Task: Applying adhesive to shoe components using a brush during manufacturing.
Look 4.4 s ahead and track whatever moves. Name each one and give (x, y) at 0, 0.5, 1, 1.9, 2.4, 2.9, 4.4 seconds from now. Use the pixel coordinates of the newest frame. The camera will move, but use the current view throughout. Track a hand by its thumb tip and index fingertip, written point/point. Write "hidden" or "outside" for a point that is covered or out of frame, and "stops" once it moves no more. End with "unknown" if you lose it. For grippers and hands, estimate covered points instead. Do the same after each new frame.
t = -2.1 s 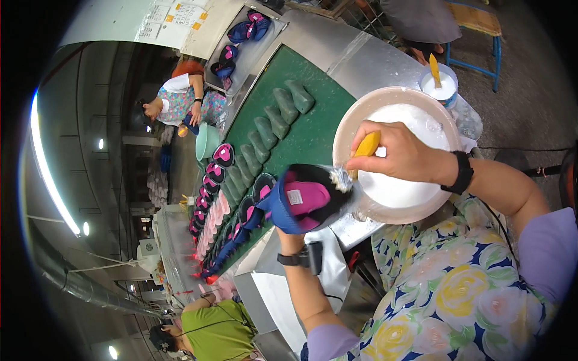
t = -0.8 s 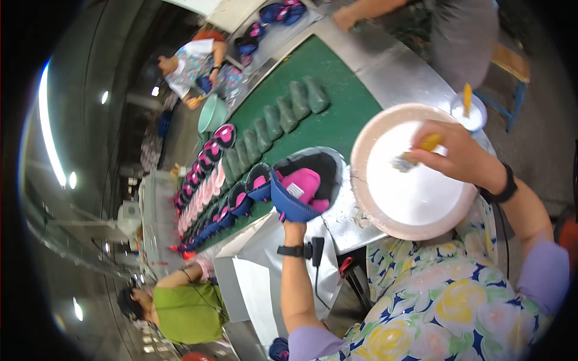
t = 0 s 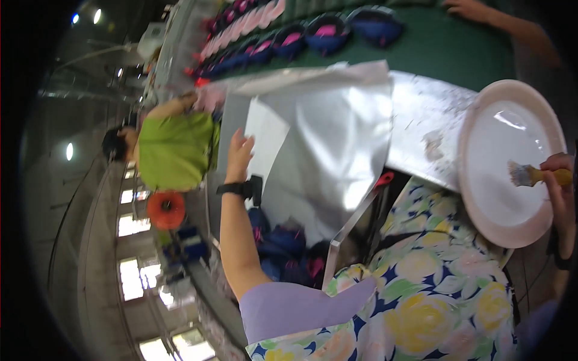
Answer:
yellow-handled glue brush: (539, 175) (519, 193) (518, 187) (521, 189) (510, 187) (515, 206) (513, 165)
navy shoe upper with pink lining: hidden hidden hidden (283, 237) (281, 243) (324, 114) (354, 89)
navy shoe upper with pink lining: hidden hidden hidden (262, 160) (281, 104) stops
navy shoe upper with pink lining: hidden hidden (301, 103) (301, 117) stops
navy shoe upper with pink lining: hidden hidden (293, 212) (231, 167) (256, 119) stops
left hand: (252, 143)/(240, 136) (265, 226)/(263, 220) (270, 262)/(262, 262) (255, 189)/(262, 182) (276, 232)/(266, 242) (320, 125)/(322, 112) (327, 83)/(332, 72)
right hand: (546, 175)/(548, 169) (522, 189)/(523, 181) (528, 183)/(530, 175) (530, 186)/(532, 177) (518, 179)/(519, 171) (517, 206)/(523, 200) (506, 176)/(511, 168)

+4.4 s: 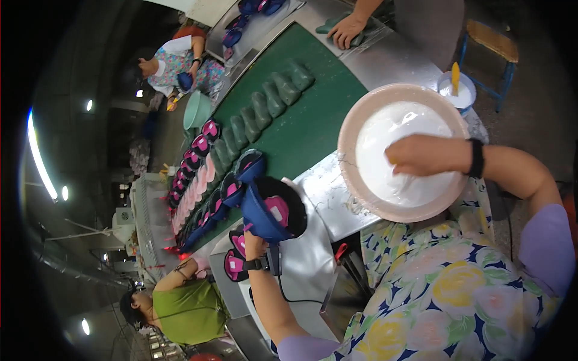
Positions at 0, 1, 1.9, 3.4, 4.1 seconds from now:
yellow-handled glue brush: (394, 159) (373, 137) (348, 176) (416, 131) (398, 165)
navy shoe upper with pink lining: (274, 209) (308, 166) (338, 212) (252, 160) (252, 160)
navy shoe upper with pink lining: (239, 241) (239, 241) (239, 241) (239, 241) (299, 234)
left hand: (258, 216)/(258, 205) (299, 171)/(299, 158) (319, 190)/(320, 180) (249, 184)/(228, 184) (278, 238)/(270, 219)
right hand: (395, 171)/(396, 161) (363, 129)/(379, 126) (355, 200)/(356, 186) (419, 125)/(419, 121) (398, 160)/(401, 153)

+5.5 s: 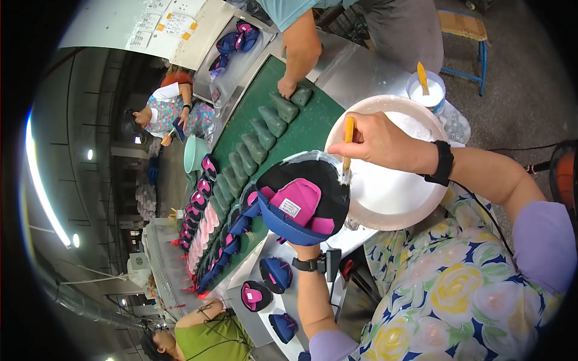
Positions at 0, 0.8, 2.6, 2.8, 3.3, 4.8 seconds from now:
yellow-handled glue brush: (348, 149) (329, 202) (393, 140) (399, 139) (377, 171) (360, 136)
navy shoe upper with pink lining: (303, 199) (331, 226) (266, 191) (252, 200) stops
navy shoe upper with pink lining: (275, 273) (275, 273) (275, 273) (275, 273) (281, 260) (311, 192)
left hand: (290, 205)/(276, 193) (314, 211)/(312, 196) (277, 199)/(271, 194) (261, 217)/(247, 215) (279, 281)/(271, 278) (305, 211)/(291, 198)
right hand: (334, 154)/(353, 142) (341, 220)/(338, 203) (393, 133)/(393, 128) (398, 131)/(398, 128) (373, 173)/(377, 164) (347, 139)/(363, 128)

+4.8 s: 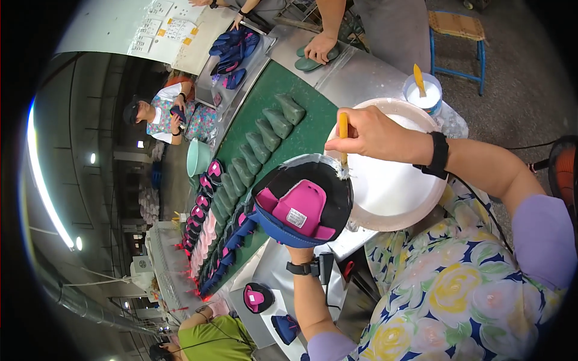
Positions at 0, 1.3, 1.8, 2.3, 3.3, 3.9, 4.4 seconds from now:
yellow-handled glue brush: (343, 146) (341, 169) (351, 176) (399, 149) (386, 174) (398, 174) (396, 173)
navy shoe upper with pink lining: (303, 200) (331, 222) (302, 208) (278, 197) (263, 193) stops
navy shoe upper with pink lining: (285, 329) (285, 329) (285, 329) (285, 329) hidden hidden (325, 236)
left hand: (297, 219)/(284, 206) (300, 215)/(299, 205) unknown
right hand: (330, 150)/(347, 138) (335, 182)/(341, 166) (351, 189)/(354, 175) (403, 144)/(402, 139) (382, 177)/(387, 169) (392, 181)/(398, 173) (392, 180)/(395, 176)

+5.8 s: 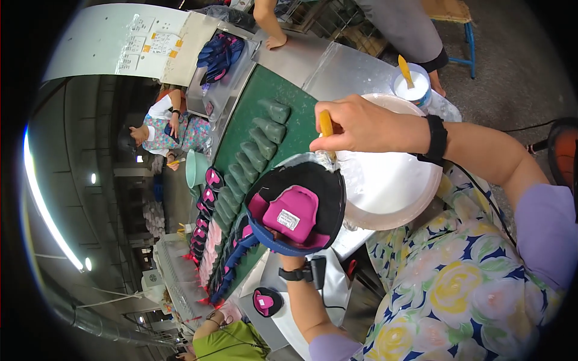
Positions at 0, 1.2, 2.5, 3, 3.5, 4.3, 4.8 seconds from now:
yellow-handled glue brush: (328, 139) (318, 190) (395, 138) (388, 151) (388, 158) (389, 157) (394, 170)
navy shoe upper with pink lining: (295, 204) (328, 221) hidden hidden hidden hidden hidden
stack of navy shoe uppers: hidden hidden hidden (280, 355) (280, 355) (280, 355) (269, 297)
left hand: (294, 228)/(275, 221) (322, 223)/(312, 210) (261, 220)/(251, 222) (289, 318)/(280, 321) (339, 340)/(318, 329) (381, 345)/(352, 330) (282, 298)/(283, 292)
right hand: (316, 152)/(330, 134) (324, 212)/(323, 195) (395, 125)/(395, 124) (383, 135)/(383, 135) (384, 144)/(382, 144) (386, 145)/(384, 144) (394, 158)/(393, 155)

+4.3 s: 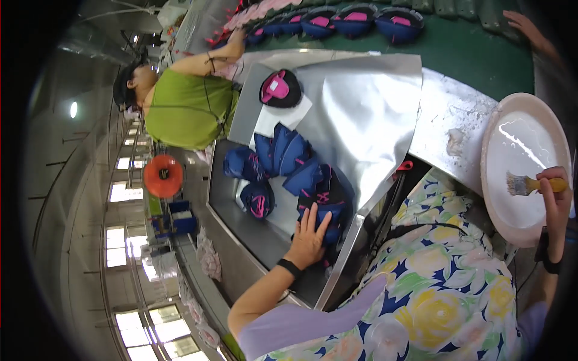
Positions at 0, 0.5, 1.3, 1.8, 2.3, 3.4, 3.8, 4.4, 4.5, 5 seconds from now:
yellow-handled glue brush: (536, 185) (529, 194) (535, 181) (542, 206) (531, 160) (557, 148) (547, 155) (544, 157) (547, 154) (562, 150)
stack of navy shoe uppers: (312, 180) (327, 104) (358, 91) stops
navy shoe upper with pink lining: hidden (319, 244) (296, 165) (423, 101) (438, 98) (524, 107) (500, 86) (473, 148) (477, 134) (475, 148)
left hand: (325, 247)/(330, 210) (319, 113)/(321, 108) (285, 165)/(282, 153) (426, 125)/(438, 107) (407, 94)/(419, 72) (471, 99)/(474, 67) (446, 71)/(437, 42) (464, 112)/(466, 101) (464, 109)/(465, 98) (458, 91)/(457, 83)
right hand: (545, 182)/(545, 179) (538, 193)/(540, 192) (541, 181)/(544, 181) (545, 200)/(548, 202) (528, 161)/(532, 160) (560, 139)/(558, 148) (552, 150)/(548, 153) (532, 178)/(542, 172) (537, 170)/(545, 162) (557, 159)/(562, 156)

